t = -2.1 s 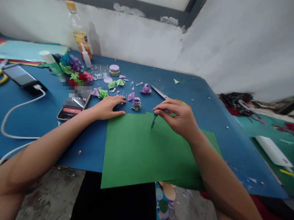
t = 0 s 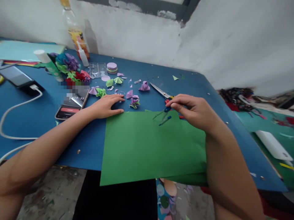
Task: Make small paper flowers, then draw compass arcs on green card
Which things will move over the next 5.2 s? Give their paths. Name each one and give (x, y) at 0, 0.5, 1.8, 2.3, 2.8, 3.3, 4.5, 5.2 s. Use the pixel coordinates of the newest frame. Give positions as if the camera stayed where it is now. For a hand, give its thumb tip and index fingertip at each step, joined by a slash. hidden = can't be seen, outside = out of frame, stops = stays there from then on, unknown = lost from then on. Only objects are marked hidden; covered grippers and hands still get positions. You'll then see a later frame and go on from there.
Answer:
blue and metal drawing compass: (164, 115) (158, 118) (158, 115) (155, 117) (158, 118) (161, 113) (162, 112) (164, 122)
right hand: (170, 103)/(165, 107) (158, 108)/(159, 110) (162, 106)/(159, 108) (160, 110)/(158, 111) (166, 112)/(161, 114) (168, 105)/(160, 109) (173, 106)/(164, 107) (168, 119)/(163, 122)

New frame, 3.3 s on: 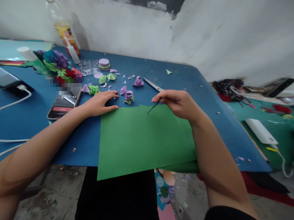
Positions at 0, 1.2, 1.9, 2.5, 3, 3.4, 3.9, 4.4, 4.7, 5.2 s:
blue and metal drawing compass: (155, 106) (156, 105) (157, 114) (149, 111) (165, 102) (167, 103) stops
right hand: (161, 98)/(154, 102) (166, 99)/(157, 100) (160, 111)/(156, 114) (150, 102)/(153, 103) (173, 94)/(173, 95) (173, 95)/(173, 96) (172, 95)/(172, 95) (170, 96)/(171, 96) (171, 97)/(175, 98) (168, 93)/(173, 96)

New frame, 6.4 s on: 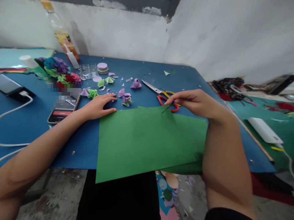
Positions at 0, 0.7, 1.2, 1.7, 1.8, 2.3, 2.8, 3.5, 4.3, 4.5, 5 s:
blue and metal drawing compass: (167, 106) (170, 105) (168, 114) (172, 108) (173, 106) (173, 105) (167, 113) (174, 111) (167, 105) (165, 104) (170, 107)
right hand: (171, 101)/(166, 105) (177, 97)/(174, 100) (173, 108)/(174, 108) (175, 97)/(175, 99) (177, 95)/(176, 96) (177, 94)/(177, 95) (174, 107)/(173, 106) (181, 106)/(176, 104) unknown

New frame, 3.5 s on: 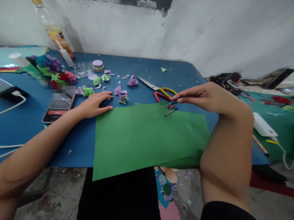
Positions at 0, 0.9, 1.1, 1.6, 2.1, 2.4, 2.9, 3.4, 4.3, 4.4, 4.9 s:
blue and metal drawing compass: (170, 107) (163, 101) (161, 100) (167, 103) (164, 103) (165, 105) (166, 103) (156, 108) (156, 103) stops
green card sheet: (141, 137) (141, 137) (141, 137) (141, 137) (141, 137) (141, 137) (141, 138) (125, 143) stops
left hand: (113, 108)/(113, 98) (114, 108)/(113, 98) (113, 108)/(113, 98) (113, 107)/(113, 97) (113, 108)/(113, 98) (125, 105)/(126, 100) (162, 146)/(161, 123) (148, 151)/(150, 128) (149, 113)/(148, 112) stops

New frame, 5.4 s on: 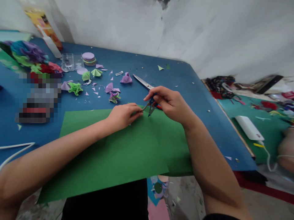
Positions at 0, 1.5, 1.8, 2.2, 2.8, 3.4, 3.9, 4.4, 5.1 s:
left hand: (141, 113)/(141, 113) (140, 115)/(140, 114) (140, 115)/(140, 114) (140, 116)/(140, 114) (139, 116)/(141, 111) (140, 117)/(141, 111) (135, 114)/(140, 107) (139, 115)/(142, 110) (141, 115)/(143, 110)

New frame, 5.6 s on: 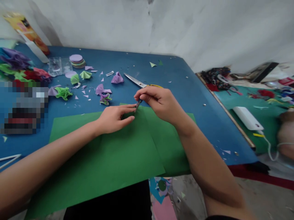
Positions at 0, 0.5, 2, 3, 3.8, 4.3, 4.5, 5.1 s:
blue and metal drawing compass: (138, 104) (138, 104) (141, 111) (138, 107) (120, 105) (140, 116) (143, 111) (162, 84)
left hand: (133, 117)/(136, 111) (134, 117)/(137, 110) (131, 110)/(133, 108) (118, 97)/(124, 97) (115, 93)/(121, 93) (116, 94)/(124, 96) (121, 102)/(124, 106) (115, 105)/(117, 107)
right hand: (140, 94)/(134, 99) (140, 95)/(134, 99) (145, 107)/(141, 110) (136, 96)/(156, 107) (113, 99)/(129, 106) (149, 110)/(156, 115) (151, 98)/(155, 102) (166, 84)/(172, 86)

